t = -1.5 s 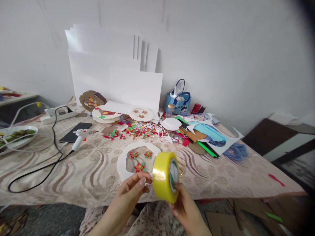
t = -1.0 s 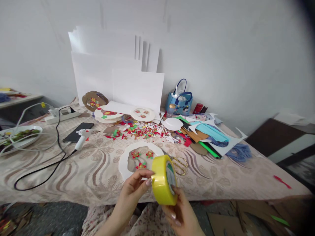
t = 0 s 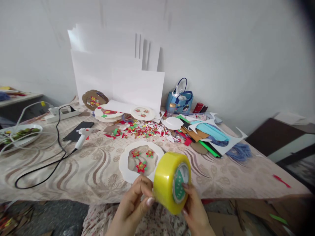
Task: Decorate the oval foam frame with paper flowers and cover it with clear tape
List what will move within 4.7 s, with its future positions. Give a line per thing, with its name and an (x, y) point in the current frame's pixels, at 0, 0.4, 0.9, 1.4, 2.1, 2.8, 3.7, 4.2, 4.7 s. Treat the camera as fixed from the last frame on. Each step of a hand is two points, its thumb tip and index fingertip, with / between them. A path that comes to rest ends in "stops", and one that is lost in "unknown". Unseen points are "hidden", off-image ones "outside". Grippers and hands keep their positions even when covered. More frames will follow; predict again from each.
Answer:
yellowish roll of clear tape: (172, 182) (187, 174) (181, 178) (179, 180) (186, 179) (184, 180) (184, 184) stops
left hand: (152, 197)/(153, 203) (142, 188)/(146, 190) (160, 187)/(169, 189) (162, 188)/(168, 194) (152, 189)/(158, 188) (153, 188)/(159, 188) (150, 188)/(153, 195) (150, 190)/(153, 192) (152, 189)/(153, 196)
right hand: (181, 185)/(179, 179) (188, 181)/(184, 176) (185, 183)/(184, 178) (183, 186)/(182, 183) (188, 187)/(192, 180) (187, 189)/(196, 176) (186, 193)/(189, 187) (185, 193)/(189, 186) (185, 195)/(189, 184)

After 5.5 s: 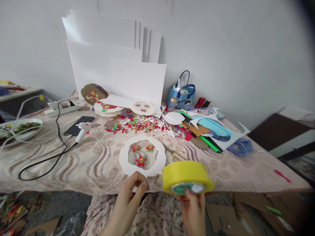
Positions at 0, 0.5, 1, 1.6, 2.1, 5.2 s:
yellowish roll of clear tape: (188, 178) (188, 177) (188, 178) (188, 181) (193, 186) hidden
left hand: (148, 180)/(147, 191) (157, 183)/(161, 180) (157, 179)/(160, 181) (153, 178)/(152, 185) (150, 177)/(149, 184) (136, 141)/(133, 146)

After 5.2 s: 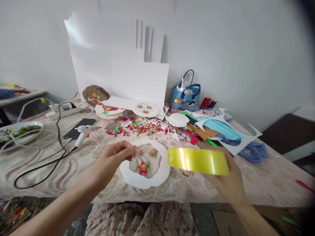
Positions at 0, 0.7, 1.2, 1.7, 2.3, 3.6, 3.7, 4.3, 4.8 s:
yellowish roll of clear tape: hidden (193, 150) (197, 154) (195, 153) (193, 149) hidden hidden (181, 147) (179, 147)
left hand: (138, 148)/(134, 154) (120, 145)/(117, 151) (127, 144)/(125, 152) (123, 144)/(121, 151) (122, 149)/(117, 155) (122, 151)/(120, 158) (122, 151)/(119, 158) (123, 151)/(120, 157) (124, 151)/(122, 156)

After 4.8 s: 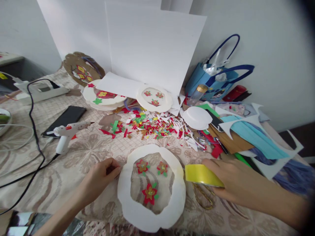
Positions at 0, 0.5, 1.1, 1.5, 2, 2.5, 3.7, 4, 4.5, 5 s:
yellowish roll of clear tape: (205, 176) (202, 173) (195, 173) (195, 174) (196, 174) stops
left hand: (123, 168)/(120, 173) (122, 168)/(119, 173) (121, 169)/(120, 173) (120, 170)/(119, 173) (120, 172)/(119, 174) (119, 172)/(116, 168) (150, 198)/(149, 169) (154, 204)/(154, 172) (152, 196)/(148, 167) (179, 208)/(173, 172)
right hand: (217, 179)/(207, 174) (215, 176)/(204, 169) (205, 177)/(195, 168) (205, 178)/(196, 170) (206, 177)/(197, 171) (207, 178)/(198, 173) stops

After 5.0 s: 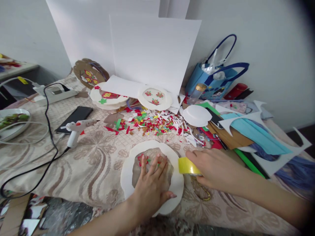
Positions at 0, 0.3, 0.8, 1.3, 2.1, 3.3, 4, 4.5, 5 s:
yellowish roll of clear tape: (191, 167) (192, 166) (193, 165) (193, 166) (193, 166) (205, 164) (207, 164) (212, 164) (209, 164)
left hand: (176, 195)/(171, 164) (151, 187)/(151, 161) (150, 183)/(148, 159) (193, 204)/(182, 170) (181, 186)/(181, 161) (178, 170)/(181, 165) stops
right hand: (202, 169)/(193, 164) (203, 168)/(194, 163) (203, 167)/(194, 162) (203, 168)/(195, 162) (200, 170)/(196, 161) (214, 168)/(212, 152) (218, 169)/(215, 151) (226, 171)/(221, 154) (221, 170)/(217, 151)

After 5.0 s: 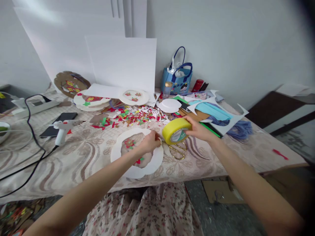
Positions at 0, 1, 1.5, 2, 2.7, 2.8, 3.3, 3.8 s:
yellowish roll of clear tape: (177, 131) (172, 128) (171, 124) (171, 126) (170, 127) (170, 127) (170, 121) (181, 127)
gold-handled scissors: (173, 149) (175, 148) (188, 151) (184, 160) (174, 154) (174, 154) (175, 154) (175, 160)
right hand: (184, 132)/(180, 121) (181, 149)/(181, 145) (194, 158)/(193, 154) (186, 169)/(188, 165) (175, 157)/(180, 160) (175, 155)/(179, 159) (177, 156)/(179, 159) (190, 127)/(189, 123)

